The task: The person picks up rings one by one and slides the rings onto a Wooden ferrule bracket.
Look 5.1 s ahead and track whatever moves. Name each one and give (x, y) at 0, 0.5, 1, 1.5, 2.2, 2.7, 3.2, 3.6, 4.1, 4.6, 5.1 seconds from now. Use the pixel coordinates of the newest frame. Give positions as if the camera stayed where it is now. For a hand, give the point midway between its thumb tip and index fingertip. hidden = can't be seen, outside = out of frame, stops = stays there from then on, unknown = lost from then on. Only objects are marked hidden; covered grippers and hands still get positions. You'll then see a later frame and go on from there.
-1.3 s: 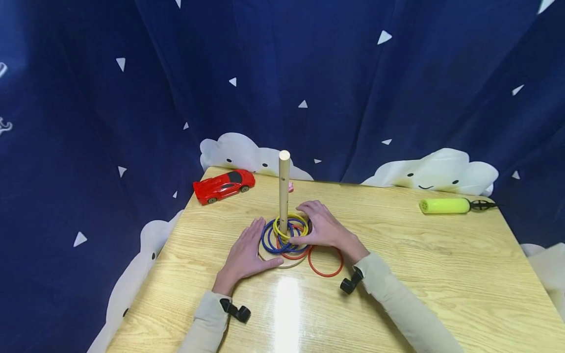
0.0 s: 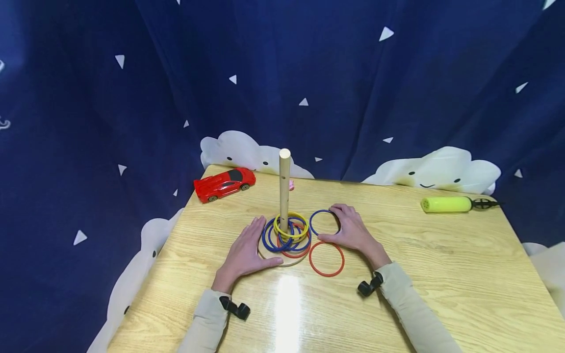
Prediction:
blue plastic ring: (324, 224) (327, 223) (328, 223) (329, 219) (327, 191) (321, 161) (298, 154) (291, 188) (291, 220) (286, 228) (280, 235)
right hand: (327, 222) (329, 225) (330, 225) (331, 220) (331, 193) (324, 163) (303, 156) (295, 189) (294, 220) (290, 227) (297, 230)

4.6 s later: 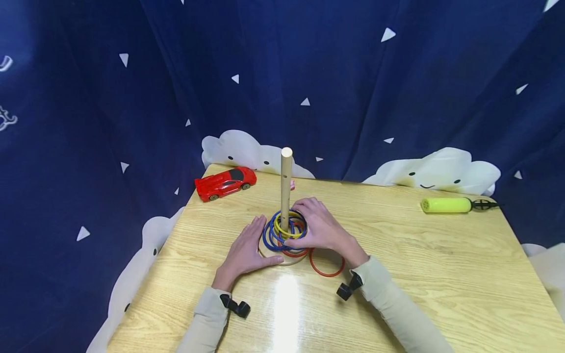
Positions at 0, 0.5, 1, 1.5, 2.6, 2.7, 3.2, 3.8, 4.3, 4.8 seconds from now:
red plastic ring: (327, 259) (327, 259) (327, 259) (327, 258) (330, 256) (331, 256) (339, 238) (341, 177) (307, 156) (294, 184)
right hand: (291, 226) (298, 229) (315, 239) (322, 250) (332, 257) (333, 256) (342, 238) (345, 179) (311, 159) (297, 186)

